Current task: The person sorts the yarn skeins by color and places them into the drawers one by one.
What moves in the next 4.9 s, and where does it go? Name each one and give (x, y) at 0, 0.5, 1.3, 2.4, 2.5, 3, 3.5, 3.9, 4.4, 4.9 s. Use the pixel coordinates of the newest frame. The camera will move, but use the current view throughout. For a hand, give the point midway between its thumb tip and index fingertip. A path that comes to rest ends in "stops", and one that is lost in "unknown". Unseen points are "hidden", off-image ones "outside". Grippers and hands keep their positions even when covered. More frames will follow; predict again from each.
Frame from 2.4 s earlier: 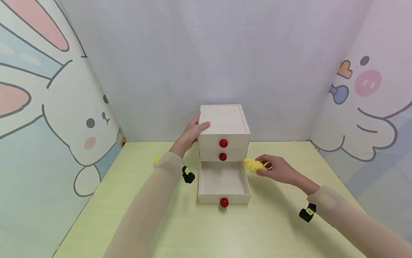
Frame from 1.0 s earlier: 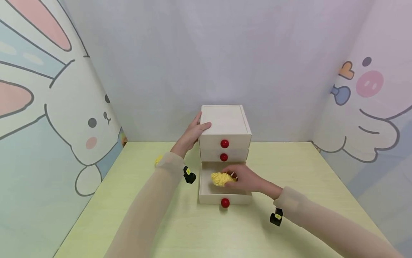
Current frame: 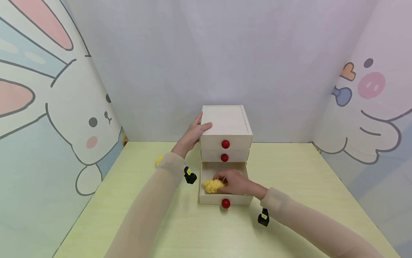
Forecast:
right hand: (215, 188) (217, 188) (228, 146) (248, 115) (248, 115) (245, 119) stops

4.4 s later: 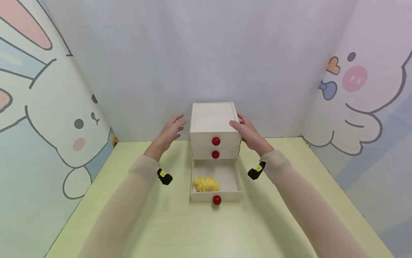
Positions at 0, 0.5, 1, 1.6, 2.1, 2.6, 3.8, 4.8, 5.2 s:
round yellow yarn skein: (151, 161) (151, 161) (151, 161) (151, 161) (154, 162) (155, 165) (178, 168) (210, 173) (219, 176)
left hand: (184, 116) (175, 125) (170, 142) (159, 158) (155, 163) (156, 168) (178, 171) (214, 178) (222, 180)

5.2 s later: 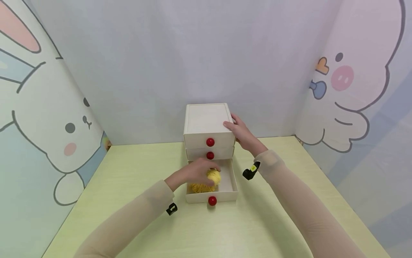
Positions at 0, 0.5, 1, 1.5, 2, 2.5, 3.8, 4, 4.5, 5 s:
round yellow yarn skein: (214, 177) (216, 179) (217, 180) (218, 179) (225, 175) stops
left hand: (218, 180) (222, 182) (223, 184) (225, 183) (219, 182) (210, 176) (197, 197) (199, 204) (207, 210) (214, 204)

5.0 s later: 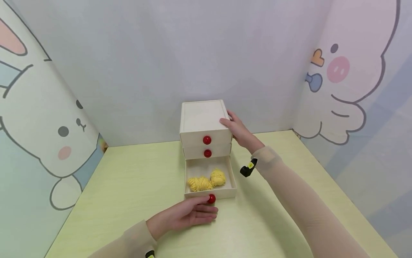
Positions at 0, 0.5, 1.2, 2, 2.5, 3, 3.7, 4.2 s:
white drawer with red knob: (210, 180) (210, 180) (210, 174) (209, 169) (209, 166) (208, 163) stops
left hand: (211, 202) (215, 201) (214, 194) (214, 188) (214, 181) (213, 176) (212, 171) (212, 169)

